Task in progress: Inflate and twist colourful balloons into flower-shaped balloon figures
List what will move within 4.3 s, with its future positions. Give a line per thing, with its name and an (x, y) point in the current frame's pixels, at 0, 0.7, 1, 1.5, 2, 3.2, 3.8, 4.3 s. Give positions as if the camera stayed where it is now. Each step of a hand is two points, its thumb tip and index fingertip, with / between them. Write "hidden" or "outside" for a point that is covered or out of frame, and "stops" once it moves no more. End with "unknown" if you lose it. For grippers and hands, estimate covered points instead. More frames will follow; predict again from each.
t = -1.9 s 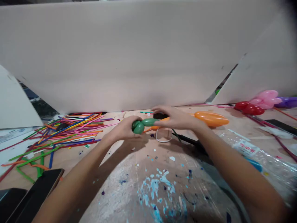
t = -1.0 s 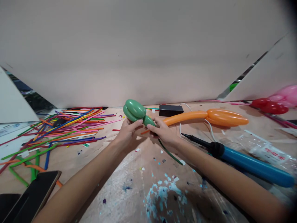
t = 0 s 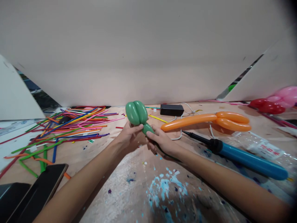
green twisting balloon: (143, 124) (142, 128) (146, 130) (148, 131) (146, 127) (150, 117) (138, 111) (138, 111)
left hand: (143, 125)/(144, 120) (145, 120)/(143, 121) (150, 126)/(148, 125) (151, 124)/(149, 123) (147, 120)/(144, 122) (144, 123)/(142, 117) (104, 136)/(103, 136) unknown
right hand: (146, 132)/(148, 135) (140, 144)/(140, 138) (143, 137)/(148, 140) (148, 133)/(150, 127) (151, 130)/(152, 122) (151, 124)/(151, 120) (154, 123)/(151, 120) (179, 129)/(174, 124)

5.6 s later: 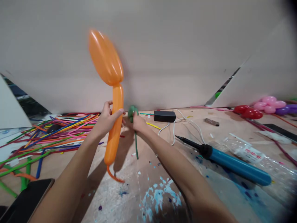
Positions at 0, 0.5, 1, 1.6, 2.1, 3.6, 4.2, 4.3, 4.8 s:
green twisting balloon: (133, 115) (147, 118) (141, 123) (138, 123) (138, 122) (142, 129) (141, 119) (141, 119) (147, 121)
orange twisting balloon: (118, 93) (120, 151) stops
left hand: (125, 109)/(118, 103) (142, 125)/(142, 106) (139, 127)/(141, 114) (137, 130)/(136, 116) (132, 126)/(133, 117) (131, 126)/(133, 130) (128, 126)/(128, 119) (132, 126)/(131, 120) (132, 130)/(133, 125)
right hand: (128, 121)/(133, 116) (150, 118)/(150, 119) (145, 127)/(143, 125) (142, 127)/(144, 122) (143, 125)/(143, 119) (147, 133)/(143, 124) (143, 133)/(141, 127) (142, 131)/(141, 127) (150, 126)/(148, 122)

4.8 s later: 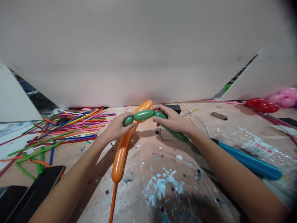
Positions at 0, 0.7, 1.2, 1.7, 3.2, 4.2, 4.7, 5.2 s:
green twisting balloon: (151, 114) (150, 118) (146, 122) (158, 130) (165, 124) (149, 125) (143, 135) (146, 134)
orange twisting balloon: (129, 133) (129, 133) (129, 133) (129, 133) (138, 133) (136, 127) (133, 145) (133, 145)
left hand: (136, 123)/(136, 117) (132, 113)/(133, 117) (136, 118)/(135, 110) (138, 133)/(135, 129) (140, 136)/(136, 125) (145, 128)/(143, 121) (132, 114)/(127, 109) (137, 123)/(141, 124)
right hand: (153, 118)/(151, 115) (152, 117)/(156, 127) (145, 124)/(141, 125) (152, 123)/(156, 134) (156, 124)/(156, 120) (144, 127)/(144, 128) (140, 138)/(145, 137) (145, 142)/(143, 131)

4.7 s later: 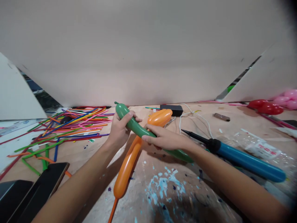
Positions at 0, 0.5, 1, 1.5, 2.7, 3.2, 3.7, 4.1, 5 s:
green twisting balloon: (145, 133) (149, 132) (147, 141) (149, 138) (149, 131) (153, 133) (148, 129) (145, 117) (152, 126)
left hand: (135, 113)/(130, 107) (140, 122)/(144, 123) (147, 139)/(154, 141) (147, 146)/(148, 145) (146, 140)/(151, 126) (143, 129)/(143, 128) (147, 127)/(142, 114) (150, 122)/(148, 119) (149, 129)/(149, 123)
right hand: (142, 137)/(147, 136) (147, 141)/(145, 130) (147, 153)/(149, 133) (151, 142)/(153, 137) (148, 127)/(151, 134) (145, 124)/(147, 130) (152, 118)/(151, 121) (149, 123)/(147, 125) (149, 128)/(148, 130)

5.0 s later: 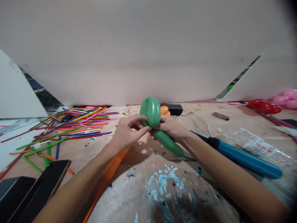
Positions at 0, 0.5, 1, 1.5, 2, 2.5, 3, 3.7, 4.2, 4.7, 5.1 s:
green twisting balloon: (153, 125) (149, 121) (154, 116) (148, 120) (155, 124) (149, 121) (149, 123) (150, 124) (150, 122) (148, 121) (149, 120)
left hand: (150, 128)/(150, 122) (146, 122)/(150, 121) (147, 120)/(147, 122) (147, 122)/(145, 124) (152, 124)/(149, 126) (146, 125)/(148, 125) (147, 120)/(146, 121) (147, 123)/(142, 120) (151, 125)/(148, 116) (147, 122)/(141, 120) (145, 119)/(140, 124)
right hand: (150, 126)/(149, 128) (149, 123)/(146, 123) (153, 111)/(153, 112) (148, 120)/(148, 115) (157, 109)/(147, 120) (147, 122)/(145, 115) (151, 119)/(148, 121) (146, 123)/(146, 123) (146, 126)/(149, 126) (145, 123)/(145, 125) (147, 121)/(145, 120)

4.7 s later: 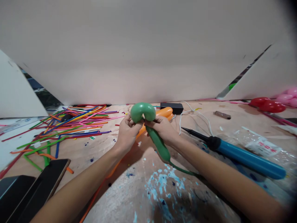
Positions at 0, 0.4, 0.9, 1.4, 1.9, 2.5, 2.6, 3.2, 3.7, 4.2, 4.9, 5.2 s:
green twisting balloon: (147, 120) (148, 118) (149, 118) (150, 121) (146, 122) (154, 113) (153, 112) (157, 107) (161, 105) (152, 109) (153, 114) (150, 114)
orange twisting balloon: (142, 129) (142, 129) (142, 129) (142, 129) (142, 129) (142, 129) (142, 129) (142, 129) (142, 129) (145, 118) (143, 119) (143, 120)
left hand: (146, 120)/(140, 118) (144, 118)/(139, 123) (144, 124)/(146, 120) (142, 124)/(145, 123) (144, 121)/(143, 121) (153, 129)/(154, 125) (154, 128)/(155, 128) (151, 126)/(152, 134) (150, 127)/(153, 130) (151, 123)/(150, 115) (150, 121)/(151, 117) (155, 129)/(154, 114)
right hand: (144, 122)/(144, 124) (146, 120)/(144, 119) (145, 121)/(144, 118) (149, 115)/(149, 116) (145, 118)/(143, 122) (152, 114)/(151, 109) (150, 116)/(147, 112) (148, 116)/(153, 124) (153, 113)/(155, 118) (154, 113)/(153, 112) (156, 110)/(155, 123) (155, 112)/(152, 109)

